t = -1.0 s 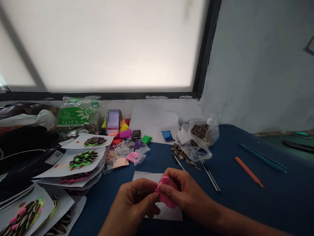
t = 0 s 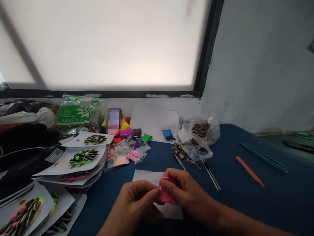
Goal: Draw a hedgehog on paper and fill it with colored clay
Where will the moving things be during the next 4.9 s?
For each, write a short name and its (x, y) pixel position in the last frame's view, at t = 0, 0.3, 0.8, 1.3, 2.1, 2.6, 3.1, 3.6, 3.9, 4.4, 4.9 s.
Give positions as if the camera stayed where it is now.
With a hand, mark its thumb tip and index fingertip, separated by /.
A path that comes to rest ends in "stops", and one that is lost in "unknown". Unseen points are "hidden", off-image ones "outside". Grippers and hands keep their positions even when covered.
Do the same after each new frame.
pink clay piece: (167, 191) (167, 189) (168, 188) (168, 191) (167, 192) (167, 193) (168, 194) (165, 194) (164, 187) (158, 181) (154, 185)
left hand: (165, 187)/(164, 198) (166, 186)/(162, 191) (166, 192)/(165, 196) (171, 200)/(165, 205) (166, 190)/(163, 201) (167, 188)/(169, 194) (164, 193)/(171, 199) (168, 189)/(161, 202) (166, 185)/(160, 190) (163, 182)/(160, 184) (156, 177)/(156, 186)
right hand: (158, 181)/(162, 192) (158, 177)/(161, 189) (158, 178)/(161, 188) (157, 183)/(160, 193) (157, 181)/(156, 188) (157, 183)/(160, 191) (157, 184)/(163, 192) (157, 180)/(160, 191) (156, 181)/(160, 189) (154, 190)/(160, 194) (154, 195)/(157, 198)

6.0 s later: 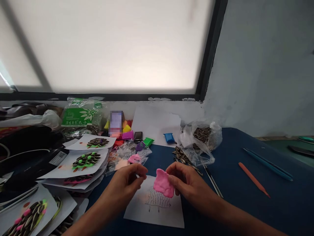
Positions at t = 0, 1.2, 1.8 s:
pink clay piece: (163, 184) (158, 197) (158, 196)
left hand: (146, 178)/(148, 175) (139, 192)/(149, 176) (147, 198)/(158, 181)
right hand: (163, 174)/(165, 181) (163, 189)/(159, 192) (162, 187)/(153, 188)

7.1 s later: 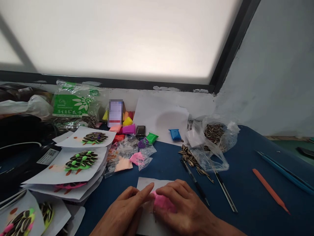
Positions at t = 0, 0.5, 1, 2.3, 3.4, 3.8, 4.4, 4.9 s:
left hand: (135, 205)/(156, 182) (134, 205)/(156, 182) (137, 206)/(159, 183) (140, 207)/(156, 194) (140, 216)/(152, 188) (147, 214)/(163, 215) (147, 217)/(165, 214) (154, 221)/(162, 183)
right hand: (162, 210)/(155, 208) (161, 210)/(153, 209) (167, 207)/(156, 201) (165, 212)/(160, 192) (174, 202)/(170, 207) (173, 230)/(162, 217) (173, 218)/(167, 205) (170, 222)/(168, 193)

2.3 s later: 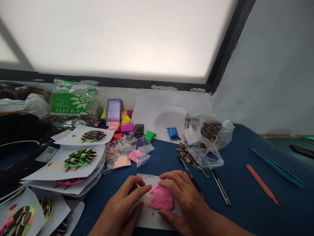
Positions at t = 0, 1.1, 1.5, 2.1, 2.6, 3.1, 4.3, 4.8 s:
left hand: (138, 201)/(153, 189) (138, 210)/(149, 184) (145, 207)/(160, 208) (145, 210)/(162, 207) (151, 214)/(159, 178) (151, 212)/(169, 183) (160, 213)/(165, 206) (159, 210)/(166, 206)
right hand: (162, 205)/(157, 187) (171, 196)/(167, 201) (169, 221)/(159, 210) (170, 211)/(164, 198) (166, 214)/(165, 188) (165, 209)/(167, 184) (178, 201)/(165, 196) (182, 199)/(170, 197)

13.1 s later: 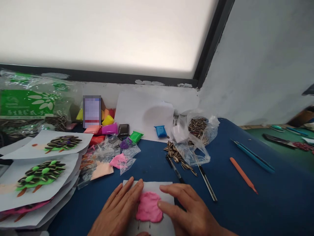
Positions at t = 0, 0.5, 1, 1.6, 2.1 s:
left hand: (146, 227)/(145, 184) (147, 227)/(145, 185) (148, 226)/(144, 184) (145, 223)/(145, 184) (142, 221)/(144, 186)
right hand: (170, 211)/(161, 208) (155, 213)/(157, 215) (155, 215)/(156, 214) (150, 220)/(145, 219) (147, 224)/(140, 216)

